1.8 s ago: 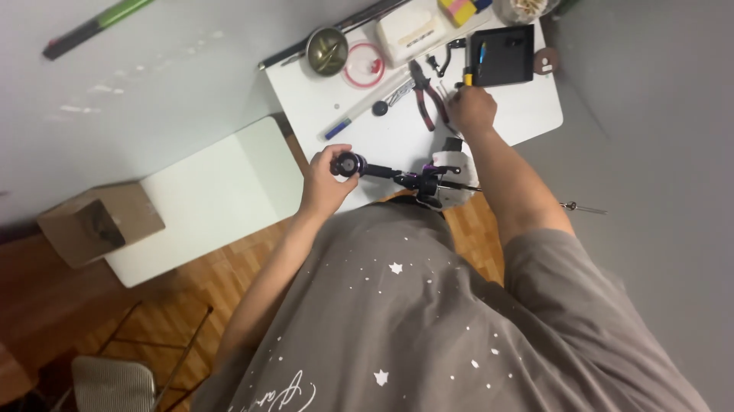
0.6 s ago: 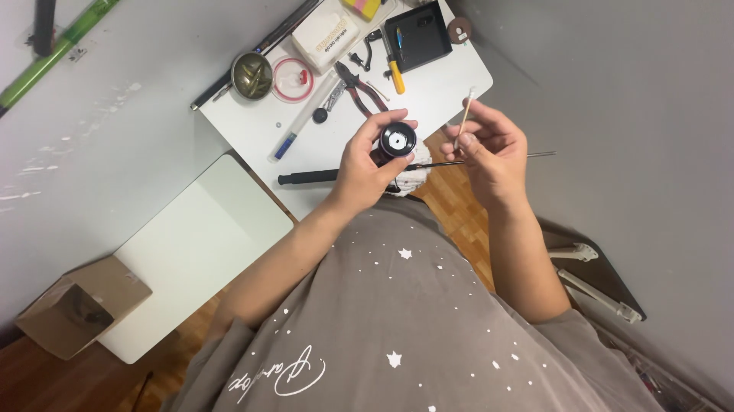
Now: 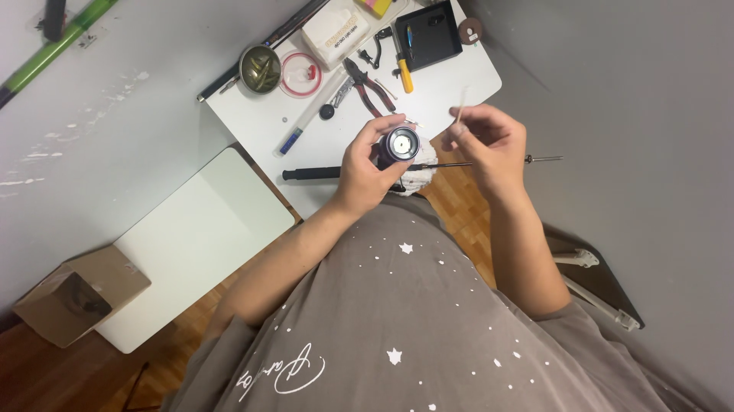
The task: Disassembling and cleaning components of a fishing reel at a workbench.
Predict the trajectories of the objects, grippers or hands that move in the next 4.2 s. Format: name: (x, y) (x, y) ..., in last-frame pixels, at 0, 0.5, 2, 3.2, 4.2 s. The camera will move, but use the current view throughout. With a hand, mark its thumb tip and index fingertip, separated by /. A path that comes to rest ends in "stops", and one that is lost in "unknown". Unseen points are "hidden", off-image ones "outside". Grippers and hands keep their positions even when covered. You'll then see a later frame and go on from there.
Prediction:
purple and black reel spool with red line: (398, 145) (397, 144) (407, 162) (405, 151) (404, 152)
wooden cotton swab: (460, 111) (422, 143) (430, 160) (428, 153) (426, 155)
left hand: (411, 159)/(403, 118) (412, 155)/(398, 119) (419, 172)/(417, 142) (408, 160)/(413, 133) (413, 159)/(407, 135)
right hand: (455, 126)/(453, 114) (436, 151)/(430, 138) (434, 164)/(434, 155) (436, 155)/(439, 155) (431, 161)/(435, 156)

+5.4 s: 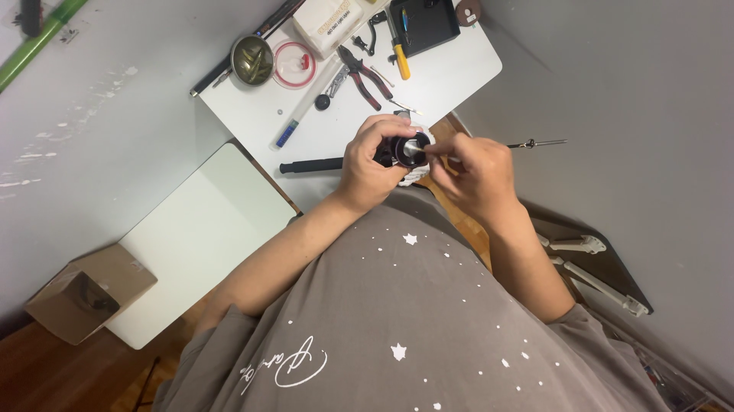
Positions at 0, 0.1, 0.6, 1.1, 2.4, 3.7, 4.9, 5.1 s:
left hand: (412, 159)/(409, 133) (418, 154)/(412, 130) (413, 160)/(412, 132) (414, 156)/(414, 128) (415, 150)/(416, 124) (412, 151)/(416, 126) (413, 162)/(416, 123) (416, 163)/(419, 119)

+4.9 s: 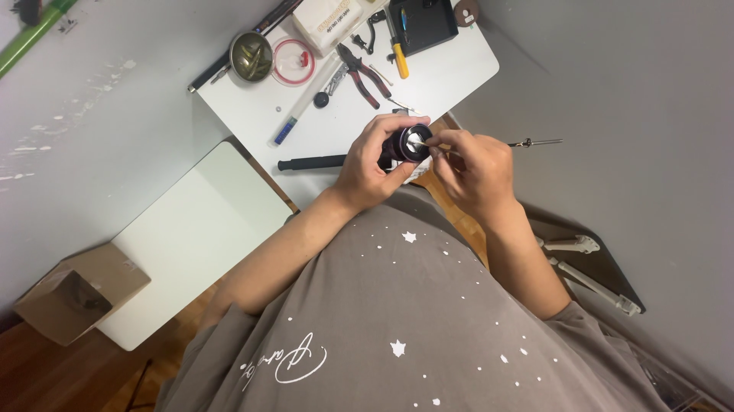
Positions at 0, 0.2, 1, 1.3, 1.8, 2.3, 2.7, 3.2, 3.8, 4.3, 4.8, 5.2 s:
left hand: (413, 160)/(416, 120) (416, 160)/(419, 116) (394, 131)/(411, 123) (370, 111)/(395, 119) (384, 124)/(397, 125) (382, 122)/(397, 126) (381, 117)/(399, 128) (381, 119)/(397, 130) (381, 122)/(395, 134) stops
right hand: (434, 151)/(437, 141) (436, 151)/(440, 146) (433, 146)/(434, 141) (426, 138)/(425, 131) (428, 137)/(429, 132) (426, 143)/(426, 137) (429, 143)/(428, 137) (433, 145)/(433, 142) (429, 148)/(431, 141) (429, 146)/(433, 141) (429, 150)/(435, 147) (426, 156)/(430, 153)

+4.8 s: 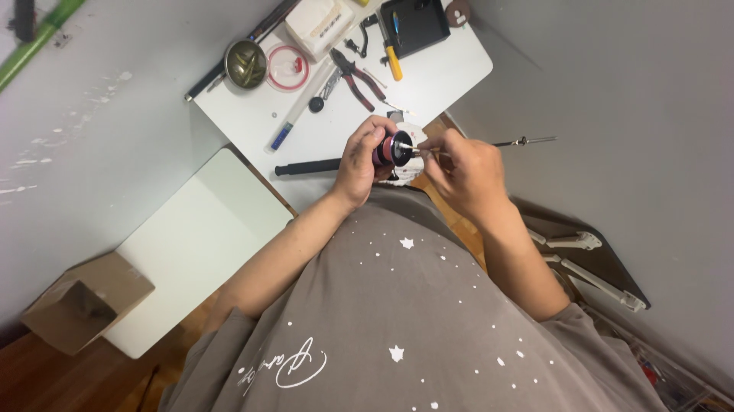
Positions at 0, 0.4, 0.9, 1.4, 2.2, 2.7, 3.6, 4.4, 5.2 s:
purple and black reel spool with red line: (393, 149) (394, 149) (393, 150) (397, 149) (399, 150) (400, 147) (403, 137) (403, 138) (403, 149)
wooden cotton swab: (422, 150) (421, 158) (423, 155) (423, 152) (426, 154) (427, 155) (440, 143) stops
left hand: (379, 128)/(394, 135) (379, 130)/(394, 138) (378, 131)/(392, 138) (382, 132)/(395, 138) (382, 133)/(396, 139) (383, 130)/(396, 137) (403, 146)/(397, 124) (406, 162)/(385, 129) (396, 161)/(402, 134)
right hand: (425, 153)/(431, 150) (422, 159)/(427, 156) (423, 156)/(426, 151) (425, 154)/(426, 148) (427, 154)/(427, 151) (427, 153)/(427, 152) (440, 144)/(443, 139) (446, 145)/(447, 144) (438, 146)/(441, 141)

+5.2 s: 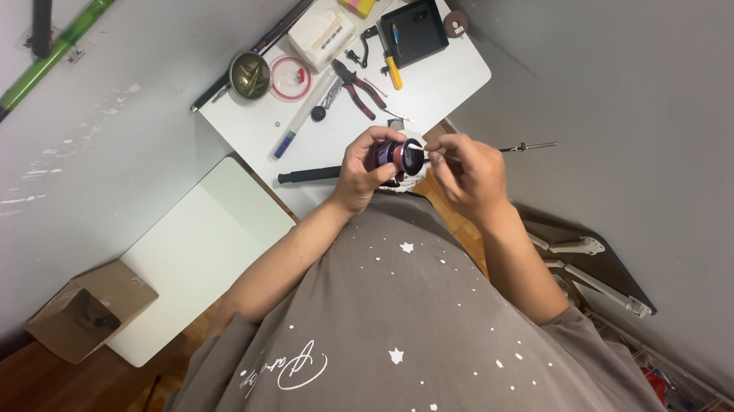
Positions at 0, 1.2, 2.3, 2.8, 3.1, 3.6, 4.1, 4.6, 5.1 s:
wooden cotton swab: (431, 152) (430, 165) (429, 167) (433, 151) (426, 169) (426, 155) (422, 166) stops
left hand: (394, 167)/(399, 141) (388, 156)/(401, 140) (390, 153)/(402, 138) (395, 154)/(408, 140) (386, 149)/(402, 136) stops
right hand: (434, 153)/(437, 148) (436, 168)/(436, 163) (433, 168)/(433, 165) (437, 149)/(440, 148) (432, 169)/(433, 166) (429, 153)/(430, 150) (423, 165)/(427, 163) stops

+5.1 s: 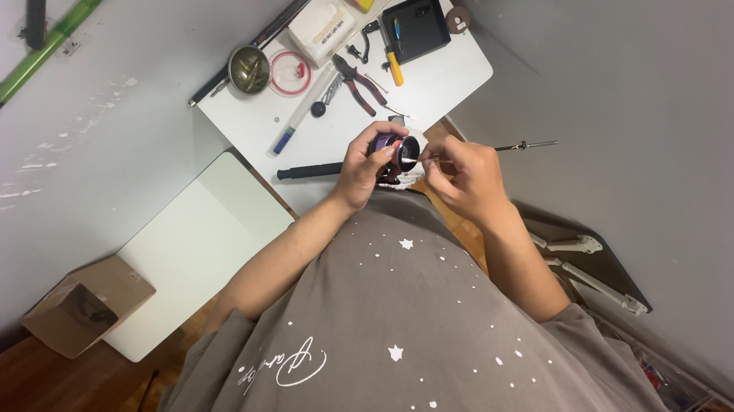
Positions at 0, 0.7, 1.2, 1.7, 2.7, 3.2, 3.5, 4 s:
purple and black reel spool with red line: (397, 151) (399, 150) (401, 151) (400, 150) (411, 150) (410, 147) (410, 141) (405, 136)
wooden cotton swab: (427, 160) (429, 156) (430, 156) (432, 159) (454, 145) stops
left hand: (391, 147)/(404, 135) (395, 148)/(407, 134) (396, 150)/(407, 135) (397, 151)/(406, 124) (416, 171)/(409, 132) (412, 167)/(405, 141) (413, 163)/(400, 128) (408, 158)/(400, 119)
right hand: (428, 161)/(431, 158) (430, 158)/(434, 153) (431, 157)/(435, 152) (432, 158)/(435, 155) (458, 143)/(457, 143) (455, 139)/(456, 138) (446, 143)/(447, 141) (452, 140)/(454, 142)

